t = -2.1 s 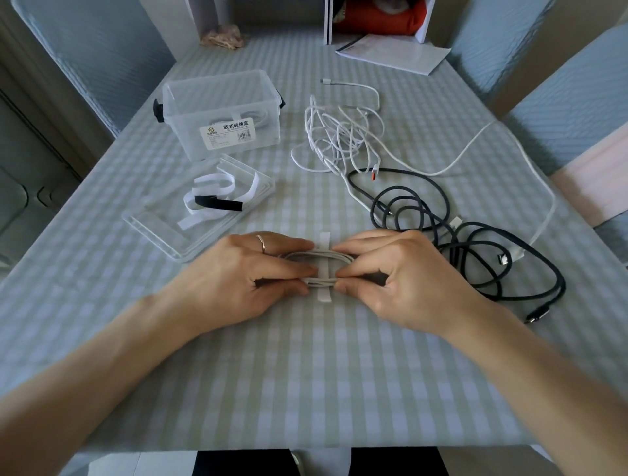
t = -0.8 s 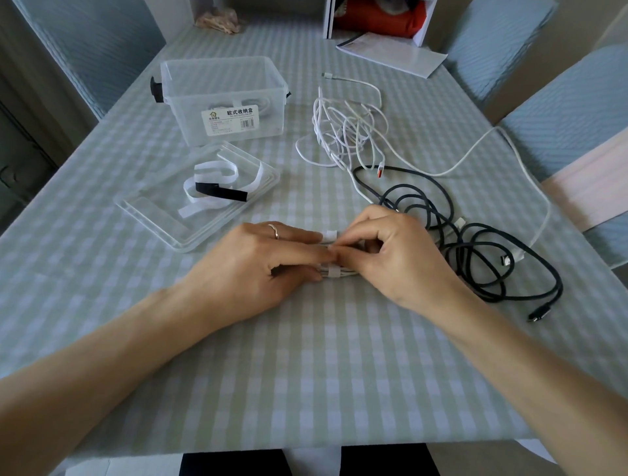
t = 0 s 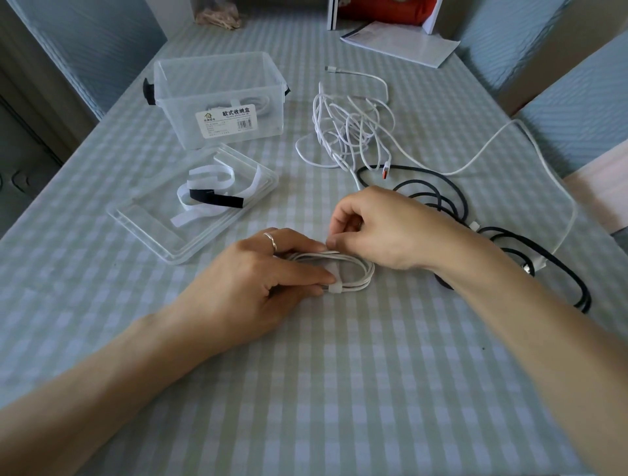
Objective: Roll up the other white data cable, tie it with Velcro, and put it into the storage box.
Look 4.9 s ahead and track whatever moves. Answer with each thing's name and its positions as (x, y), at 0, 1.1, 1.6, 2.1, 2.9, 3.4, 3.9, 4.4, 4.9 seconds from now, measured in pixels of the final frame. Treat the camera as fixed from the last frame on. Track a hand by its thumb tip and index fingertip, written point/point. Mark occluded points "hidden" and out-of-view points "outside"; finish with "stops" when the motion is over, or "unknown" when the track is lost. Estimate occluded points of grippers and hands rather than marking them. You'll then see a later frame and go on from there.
coiled white data cable: (334, 271) (336, 285) (333, 285) (313, 277) (330, 286) (323, 276) (320, 248) (318, 243) (317, 241)
white Velcro strap: (334, 270) (336, 283) (334, 284) (315, 276) (331, 282) (318, 271) (321, 243) (316, 244) (312, 244)
left hand: (317, 283)/(331, 274) (307, 286)/(336, 283) (315, 283)/(335, 285) (318, 284)/(317, 260) (313, 286)/(314, 274) (307, 268)/(310, 260) (318, 243)/(321, 247) (310, 246)/(315, 250) (311, 246)/(321, 248)
right hand: (323, 240)/(332, 244) (338, 264)/(325, 249) (334, 283)/(319, 260) (351, 300)/(314, 232) (337, 279)/(319, 269) (320, 277)/(319, 265) (314, 249)/(324, 248) (321, 246)/(324, 247) (311, 247)/(311, 246)

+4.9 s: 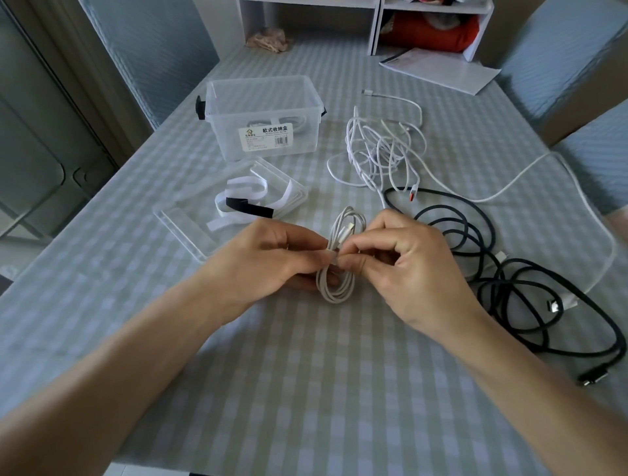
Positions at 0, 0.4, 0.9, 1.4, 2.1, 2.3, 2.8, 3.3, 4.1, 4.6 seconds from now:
coiled white data cable: (339, 256) (339, 261) (339, 257) (345, 248) (342, 229) (343, 224) (324, 249) (329, 239) (310, 205) (268, 84)
white Velcro strap: (335, 258) (334, 261) (336, 259) (346, 255) (341, 234) (342, 228) (320, 248) (324, 240) (306, 203) (266, 83)
left hand: (333, 260)/(343, 263) (332, 262)/(341, 273) (330, 261)/(341, 264) (346, 254)/(344, 255) (328, 228)/(335, 228) (323, 225)/(333, 220) (307, 226)/(324, 214) (306, 218)/(311, 247) (271, 192)/(288, 185) (244, 84)/(252, 73)
right hand: (333, 261)/(333, 260) (329, 266)/(340, 262) (329, 260)/(367, 237) (341, 260)/(352, 265) (343, 241)/(342, 236) (347, 242)/(344, 219) (355, 233)/(346, 230) (353, 232)/(360, 256) (374, 193)/(359, 204) (344, 97)/(343, 115)

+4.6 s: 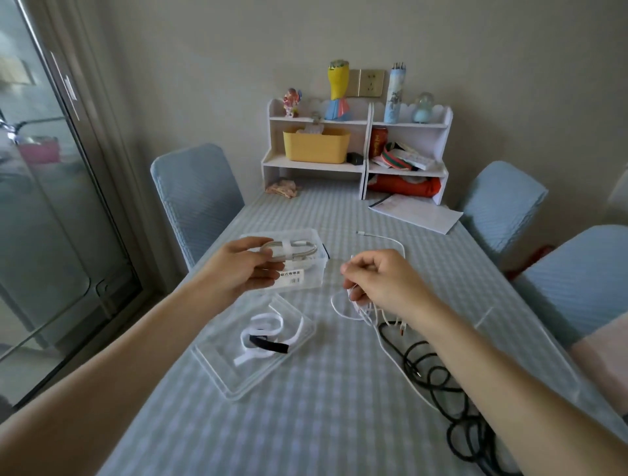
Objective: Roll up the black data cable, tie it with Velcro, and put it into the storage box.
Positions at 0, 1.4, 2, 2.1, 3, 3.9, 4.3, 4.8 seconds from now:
coiled white data cable: (289, 250) (290, 273) stops
black data cable: (446, 398) (480, 413) (479, 433) (475, 454) (378, 473) (479, 468) (438, 380) (442, 332)
left hand: (272, 252)/(277, 242) (421, 391)/(435, 377) (383, 353)/(394, 348) (381, 365)/(394, 352) (328, 426)/(335, 412) (415, 437)/(427, 424) (407, 374)/(404, 359) (409, 327)/(411, 320)
right hand: (343, 265)/(343, 276) (471, 434)/(467, 413) (441, 435)/(449, 377) (416, 448)/(428, 365) (378, 450)/(384, 424) outside/(505, 466) (459, 392)/(453, 371) (453, 335)/(458, 339)

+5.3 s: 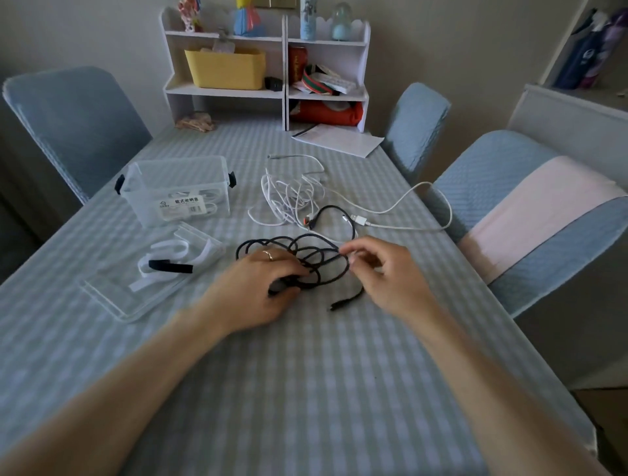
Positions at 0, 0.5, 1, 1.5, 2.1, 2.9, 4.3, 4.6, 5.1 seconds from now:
black data cable: (312, 258) (312, 262) (283, 265) (303, 267) (313, 289) (295, 378) outside outside outside
left hand: (298, 285)/(306, 275) (296, 302)/(305, 277) (265, 316)/(267, 320) (288, 315)/(294, 258) (297, 313)/(301, 282) (270, 368)/(259, 362) outside outside outside
right hand: (350, 259)/(339, 253) (335, 298)/(335, 296) (290, 313)/(299, 314) (315, 301)/(328, 305) (319, 305)/(334, 278) (293, 406)/(320, 359) outside outside outside

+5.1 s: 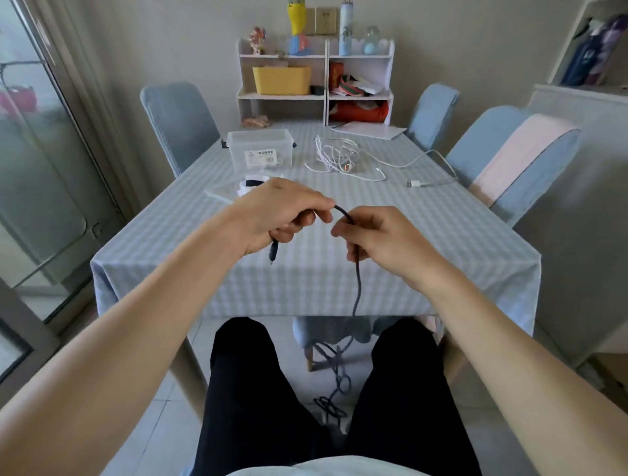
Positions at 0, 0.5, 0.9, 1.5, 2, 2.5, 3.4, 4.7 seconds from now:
black data cable: (353, 245) (341, 151) (340, 137) (329, 159) (325, 158) (331, 174) (319, 169) (329, 160)
left hand: (332, 206)/(327, 222) (302, 141)/(307, 157) (314, 145)/(319, 153) (313, 165)/(318, 164) (308, 160)/(314, 157) (329, 169)/(331, 179) (289, 151)/(298, 157) (311, 161)/(318, 162)
right hand: (338, 227)/(334, 235) (338, 159)/(330, 169) (344, 138)/(344, 150) (339, 165)/(338, 171) (337, 171)/(333, 174) (339, 163)/(332, 172) (336, 178)/(327, 183) (345, 157)/(335, 164)

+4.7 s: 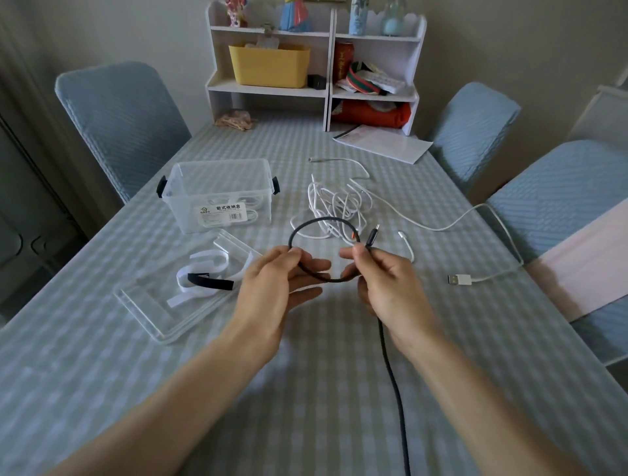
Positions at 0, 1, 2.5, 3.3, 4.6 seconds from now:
black data cable: (329, 250) (325, 301) (319, 296) (306, 275) (295, 264)
left hand: (297, 253)/(309, 260) (324, 265)/(319, 281) (307, 259)/(308, 280) (285, 234)/(267, 263) (265, 228)/(255, 247)
right hand: (356, 244)/(338, 252) (325, 291)/(337, 311) (328, 272)/(329, 299) (313, 295)/(304, 295) (316, 284)/(313, 306)

